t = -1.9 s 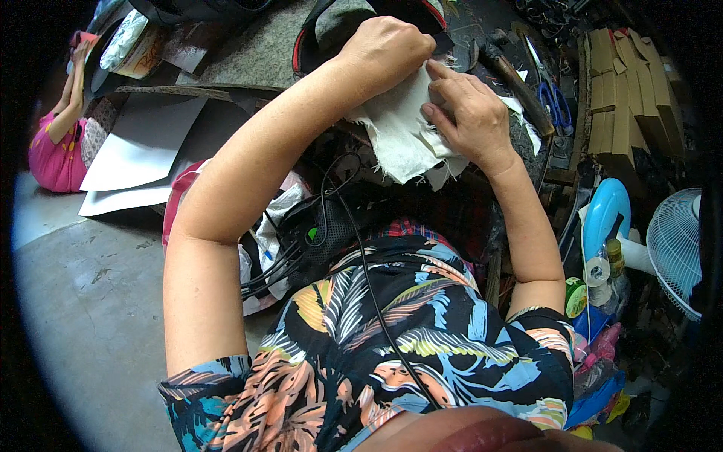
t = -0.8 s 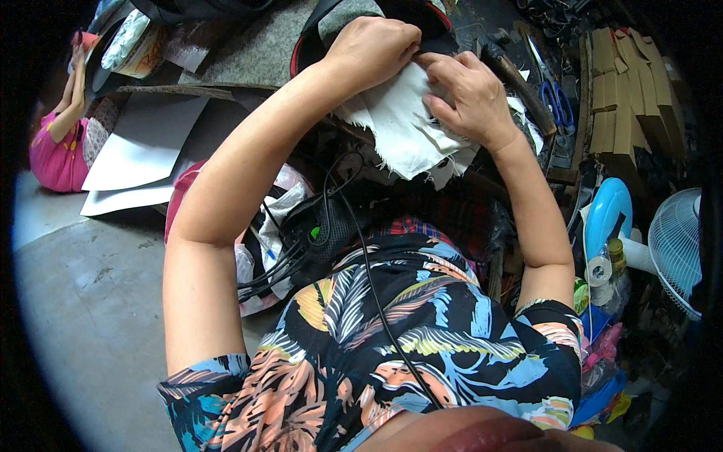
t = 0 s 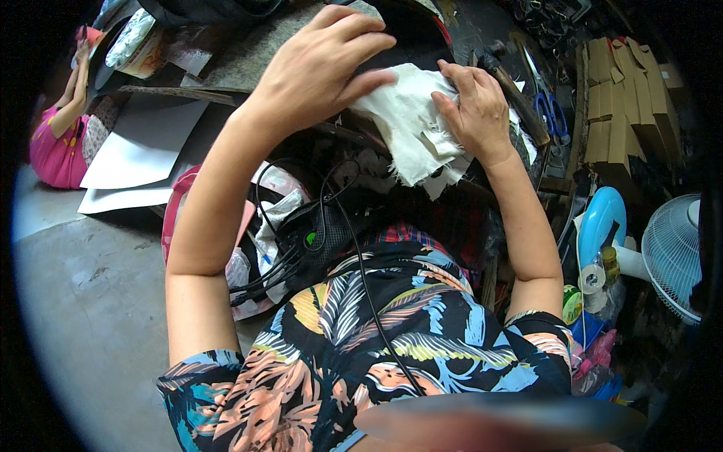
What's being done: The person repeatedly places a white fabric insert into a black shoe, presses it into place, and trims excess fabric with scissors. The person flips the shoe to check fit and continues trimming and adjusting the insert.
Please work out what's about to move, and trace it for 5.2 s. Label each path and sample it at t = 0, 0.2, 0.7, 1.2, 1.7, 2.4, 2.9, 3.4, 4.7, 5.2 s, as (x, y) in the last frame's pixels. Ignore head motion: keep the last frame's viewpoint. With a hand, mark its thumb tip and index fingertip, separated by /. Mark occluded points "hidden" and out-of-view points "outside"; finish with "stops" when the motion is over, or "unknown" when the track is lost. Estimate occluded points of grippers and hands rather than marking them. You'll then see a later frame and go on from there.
black leather shoe upper: (401, 34) (388, 34) (379, 31) (382, 32) (387, 38) (376, 39) (378, 36) (363, 36) (366, 31) (368, 28)
white fabric insert: (416, 124) (417, 120) (410, 116) (408, 118) (410, 118) (402, 122) (409, 126) (424, 95) (449, 50) (448, 52)
wooden-handled hammer: (514, 96) (514, 96) (523, 51) (495, 46) (465, 52) (496, 38) (440, 82) (497, 89) (516, 120) (516, 120)
left hand: (379, 82)/(394, 44) (340, 102)/(369, 80) (329, 85)/(331, 83) (332, 80)/(333, 76) (330, 75)/(335, 71) (319, 94)/(332, 84) (324, 90)/(340, 85) (345, 91)/(356, 83) (355, 72)/(364, 59) (391, 84)/(358, 73)
right hand: (432, 93)/(444, 67) (456, 85)/(457, 62) (525, 78)/(526, 59) (494, 88)/(489, 54) (477, 76)/(472, 50) (488, 79)/(489, 42) (473, 97)/(474, 63) (503, 93)/(508, 67) (410, 81)/(393, 60) (407, 87)/(398, 72)

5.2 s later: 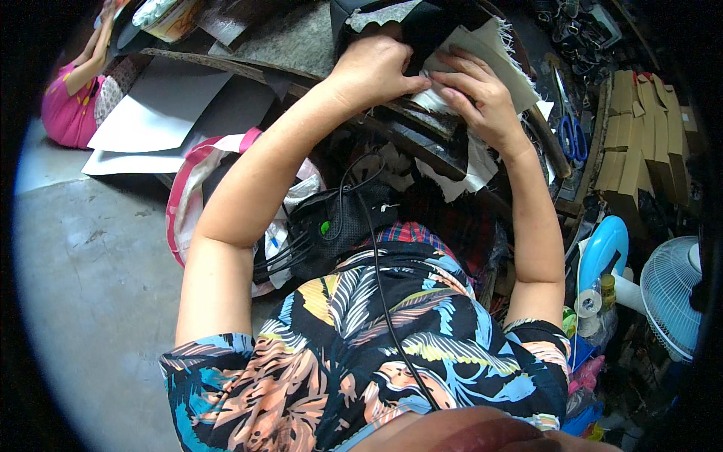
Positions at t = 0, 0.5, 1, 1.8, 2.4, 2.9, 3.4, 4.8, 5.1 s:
black leather shoe upper: (412, 25) (417, 24) (414, 24) (418, 27) (419, 29) (419, 31) (420, 32) (397, 42) (397, 37)
white fabric insert: (488, 62) (486, 61) (481, 61) (481, 60) (478, 63) (478, 65) (478, 69) (450, 81) (456, 72)
left hand: (427, 83)/(395, 67) (418, 72)/(399, 63) (422, 72)/(393, 62) (407, 70)/(389, 60) (394, 69)/(383, 59) (398, 69)/(387, 60) (393, 60)/(388, 55) (413, 137)/(410, 68) (413, 125)/(403, 58)
right hand: (443, 89)/(436, 73) (442, 96)/(442, 86) (441, 98)/(443, 89) (435, 99)/(445, 88) (420, 94)/(425, 86) (413, 109)/(416, 99) (412, 108)/(417, 92) (457, 82)/(464, 72) (443, 87)/(444, 67)

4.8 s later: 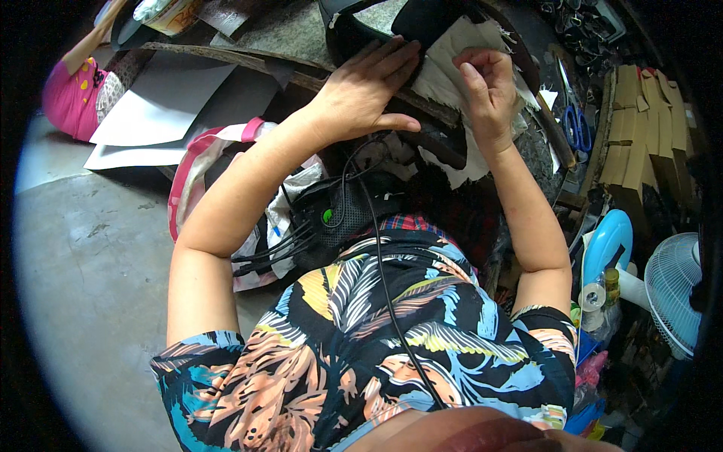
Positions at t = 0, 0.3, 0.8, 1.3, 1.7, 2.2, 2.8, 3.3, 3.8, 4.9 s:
black leather shoe upper: (401, 25) (401, 20) (402, 21) (408, 23) (425, 30) (433, 16) (462, 9) (421, 24) (421, 18) (426, 22)
white fabric insert: (454, 66) (460, 57) (461, 57) (482, 47) (488, 55) (503, 50) (544, 15) (491, 34) (495, 44) (503, 28)
wooden-handled hammer: (550, 127) (550, 127) (550, 127) (550, 127) (550, 127) (545, 119) (575, 101) (557, 91) (544, 40) (489, 65)
left hand: (418, 119)/(414, 52) (417, 107)/(407, 42) (417, 124)/(420, 48) (424, 149)/(435, 76) (390, 89)/(408, 51) (384, 86)/(387, 64) outside (366, 28)/outside (365, 27)/outside (371, 13)/outside
right hand: (462, 65)/(468, 56) (448, 70)/(448, 50) (449, 70)/(446, 48) (451, 63)/(448, 44) (450, 96)/(448, 78) (542, 122)/(553, 106) (574, 119)/(584, 104) (573, 131)/(576, 98) (539, 66)/(543, 38) (508, 85)/(508, 55)

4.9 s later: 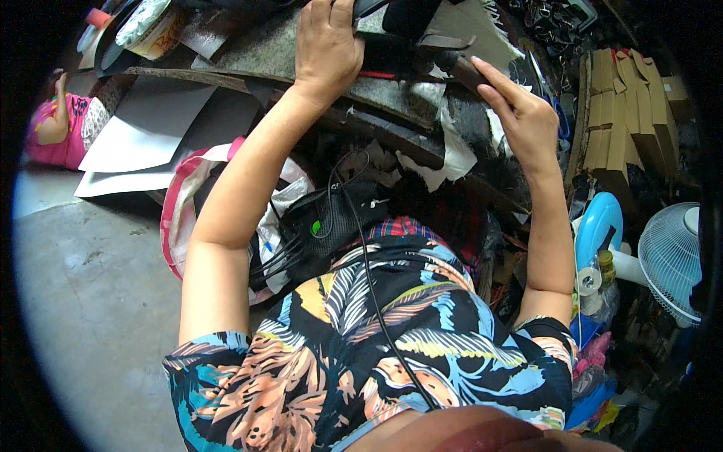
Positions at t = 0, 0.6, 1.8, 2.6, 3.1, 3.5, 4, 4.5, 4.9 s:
black leather shoe upper: (398, 34) (407, 18) (408, 36) (424, 92) (379, 103) (363, 93) (309, 83) (332, 85) (349, 104)
white fabric insert: (472, 32) (475, 50) (433, 104) (570, 38) (521, 2) outside outside outside (433, 9)
wooden-handled hammer: (461, 70) (524, 125) hidden hidden (548, 151) stops
blue-handled scissors: (556, 104) (556, 104) (556, 104) (548, 99) (546, 97) (549, 101) (475, 127) (464, 135) (460, 141)
left hand: (344, 30)/outside (425, 80)/(433, 50) (367, 100)/(408, 53) (374, 45)/(393, 3) (350, 68)/(356, 49) (329, 57)/(337, 32) (243, 39)/outside (267, 65)/(280, 20) (290, 82)/(309, 39)
right hand: (481, 87)/(479, 57) (529, 152)/(540, 136) (464, 129)/(451, 119) (507, 97)/(509, 62) (541, 105)/(551, 98) (551, 119)/(559, 118) (497, 170)/(449, 152) (461, 176)/(441, 164) (447, 183)/(446, 166)

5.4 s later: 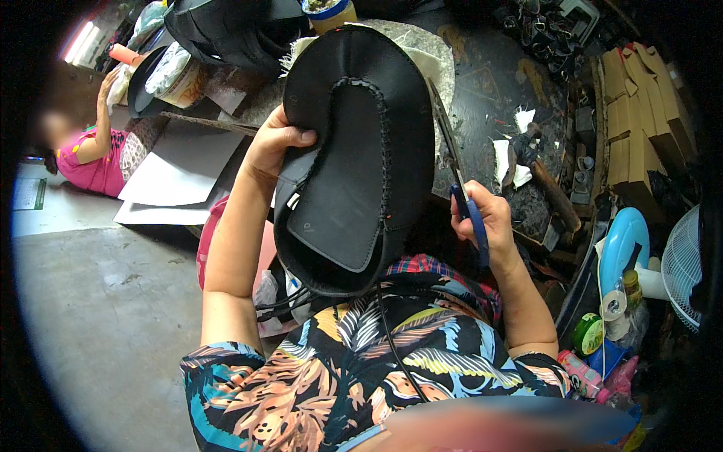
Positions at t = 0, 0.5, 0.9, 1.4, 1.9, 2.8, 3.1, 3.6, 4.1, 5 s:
black leather shoe upper: (356, 158) (360, 159) (362, 174) (354, 175) (342, 188) (337, 207) (336, 210) (354, 204) (407, 132) (242, 8)
white fabric insert: (420, 56) (428, 61) (336, 61) (327, 63) (333, 81) (415, 149) (391, 153) hidden hidden hidden
blue-handled scissors: (460, 183) (462, 184) (467, 181) (469, 190) (473, 187) (496, 195) (497, 196) (517, 125) (522, 89) (527, 90)
left hand: (304, 140)/(319, 100) (307, 140)/(324, 102) (314, 152)/(335, 121) (307, 153)/(330, 121) (297, 164)/(322, 137) (316, 184)/(364, 151) (322, 185)/(378, 155) (339, 172)/(382, 133) (371, 95)/(374, 79) outside
right hand: (444, 227)/(454, 213) (444, 228)/(456, 212) (454, 228)/(462, 209) (456, 235)/(468, 203) (489, 240)/(473, 216) (505, 232)/(522, 197) (505, 233)/(526, 198) (515, 149)/(529, 145) (527, 91)/(538, 69) (426, 148)/(429, 111)

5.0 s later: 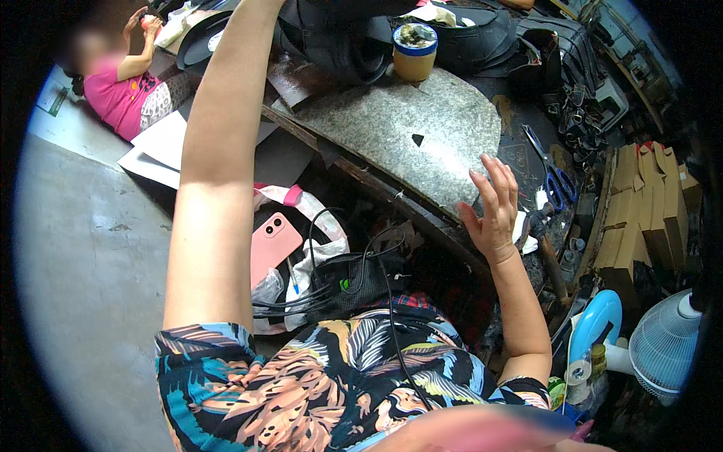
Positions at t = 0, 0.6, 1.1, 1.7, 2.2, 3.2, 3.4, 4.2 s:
black shoe upper with white lining: (463, 34) (463, 34) (463, 34) (469, 32) (475, 39) (486, 109) (500, 122) (506, 127)
left hand: outside outside (450, 91)/(466, 57) (439, 98)/(437, 73) (441, 97)/(438, 73) (439, 93)/(442, 65) (471, 132)/(485, 105) (459, 141)/(459, 91)
right hand: (457, 199)/(472, 169) (464, 191)/(474, 162) (471, 173)/(475, 148) (441, 39)/(451, 15) (455, 60)/(458, 35) (524, 170)/(541, 126) (512, 163)/(534, 135) (532, 141)/(538, 138)

